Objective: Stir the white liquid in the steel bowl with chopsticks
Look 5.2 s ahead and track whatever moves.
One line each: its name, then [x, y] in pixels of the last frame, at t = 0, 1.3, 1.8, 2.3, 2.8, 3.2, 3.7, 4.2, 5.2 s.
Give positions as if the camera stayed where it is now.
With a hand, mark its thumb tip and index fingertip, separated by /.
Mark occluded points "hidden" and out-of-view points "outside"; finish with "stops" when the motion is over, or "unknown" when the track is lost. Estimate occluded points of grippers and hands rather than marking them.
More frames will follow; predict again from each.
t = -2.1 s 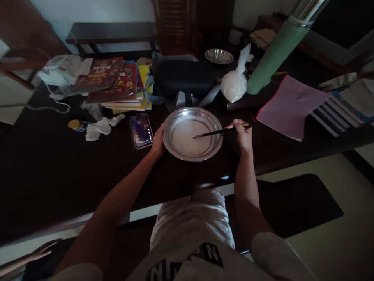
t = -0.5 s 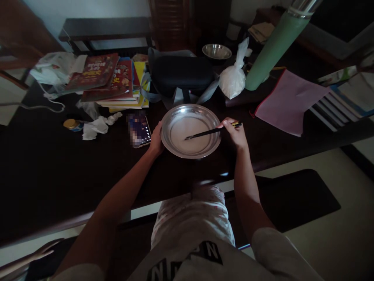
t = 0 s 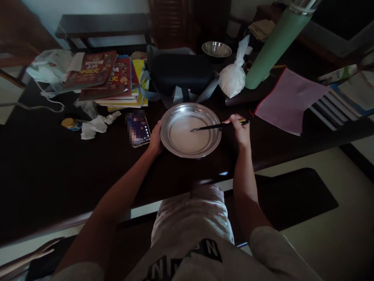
left hand: [162, 118]/[167, 122] [162, 118]/[168, 121] [161, 118]/[168, 122] [162, 118]/[168, 121] [161, 118]/[167, 122] [161, 118]/[167, 121] [161, 118]/[167, 122] [159, 120]/[160, 127] [160, 120]/[164, 120]

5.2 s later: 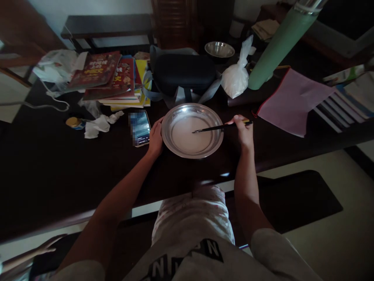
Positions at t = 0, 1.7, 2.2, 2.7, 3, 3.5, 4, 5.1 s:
left hand: [162, 120]/[166, 120] [161, 121]/[164, 128] stops
right hand: [234, 115]/[228, 126] [229, 118]/[224, 128] [235, 114]/[229, 125] [229, 117]/[225, 128] [235, 114]/[228, 126] [227, 119]/[224, 128] [234, 115]/[228, 125] [232, 116]/[227, 126]

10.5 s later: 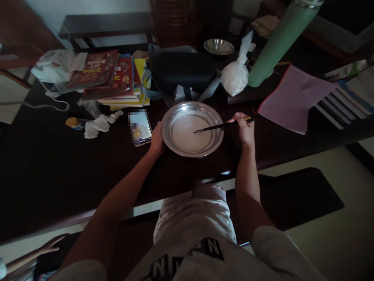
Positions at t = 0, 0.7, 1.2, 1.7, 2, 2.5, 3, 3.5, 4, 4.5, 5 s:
pair of black chopsticks: [224, 125] [219, 125] [224, 127] [217, 130] [218, 130] [218, 126] [224, 126] [216, 128] [219, 125] [223, 127] [216, 128]

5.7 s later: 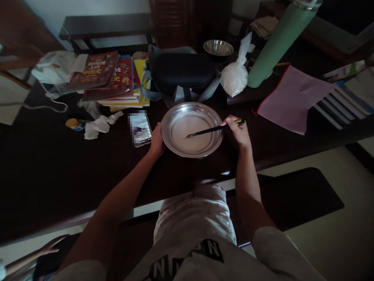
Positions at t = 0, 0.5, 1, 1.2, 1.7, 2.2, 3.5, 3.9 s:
pair of black chopsticks: [216, 129] [224, 126] [216, 129] [224, 126] [216, 128] [222, 125] [215, 129] [216, 126]

